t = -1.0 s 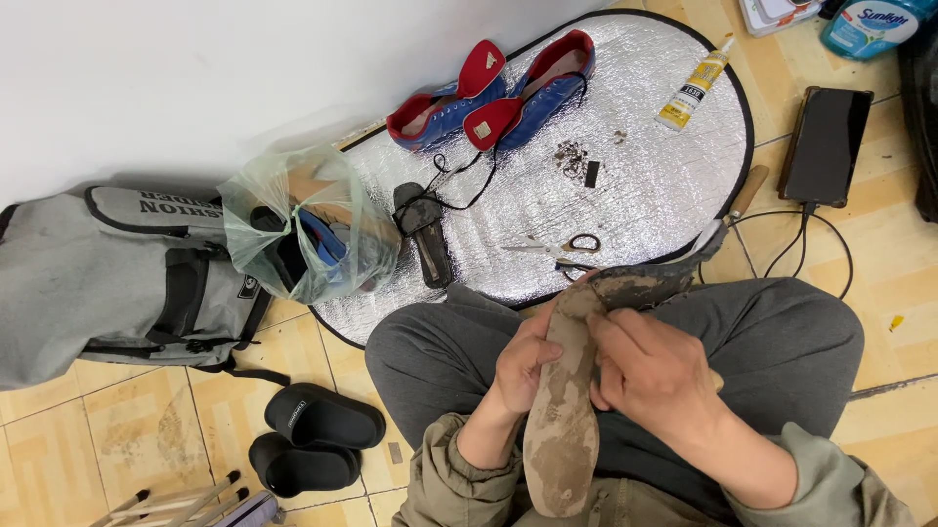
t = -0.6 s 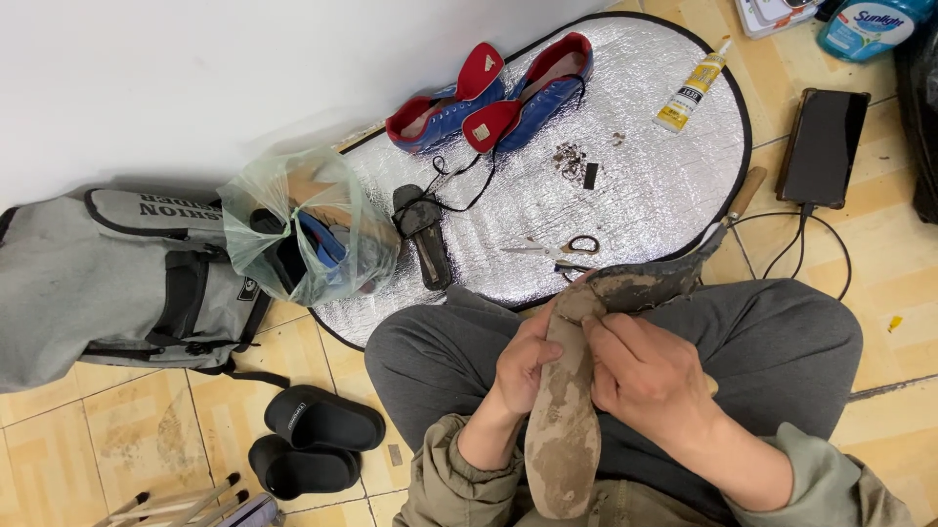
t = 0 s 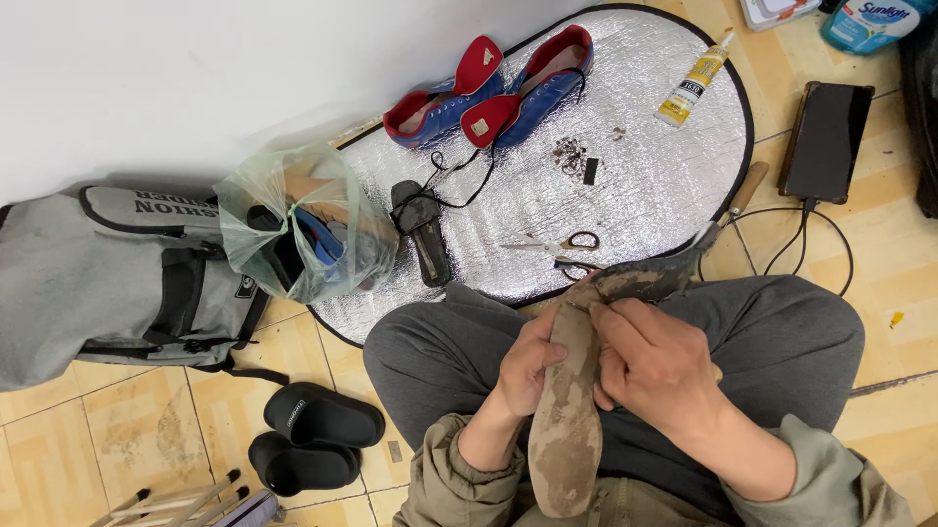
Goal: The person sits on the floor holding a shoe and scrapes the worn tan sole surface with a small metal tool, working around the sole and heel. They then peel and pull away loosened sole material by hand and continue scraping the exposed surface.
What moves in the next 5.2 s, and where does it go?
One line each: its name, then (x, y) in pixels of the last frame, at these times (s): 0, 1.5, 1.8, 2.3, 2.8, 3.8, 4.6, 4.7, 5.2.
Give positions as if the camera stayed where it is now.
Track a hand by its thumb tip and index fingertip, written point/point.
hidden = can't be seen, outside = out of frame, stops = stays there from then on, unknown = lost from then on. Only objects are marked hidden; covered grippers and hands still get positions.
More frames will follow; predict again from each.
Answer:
right hand: (608, 341)/(590, 314) (607, 344)/(587, 319) (609, 336)/(590, 316) (609, 339)/(591, 313) (606, 343)/(588, 321) (609, 350)/(586, 326) (607, 333)/(580, 335) stops

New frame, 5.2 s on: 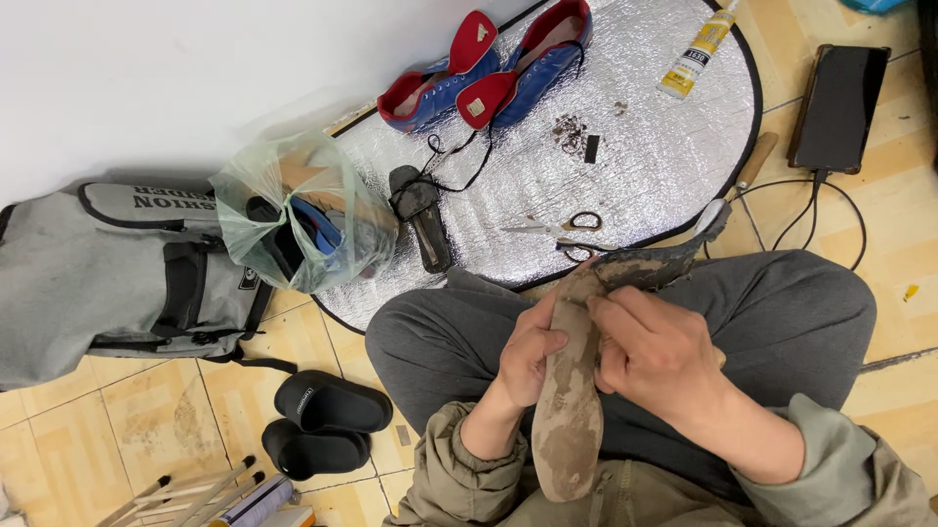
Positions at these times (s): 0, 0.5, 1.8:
right hand: (618, 308)/(587, 320) (620, 315)/(597, 327) (607, 329)/(585, 334)

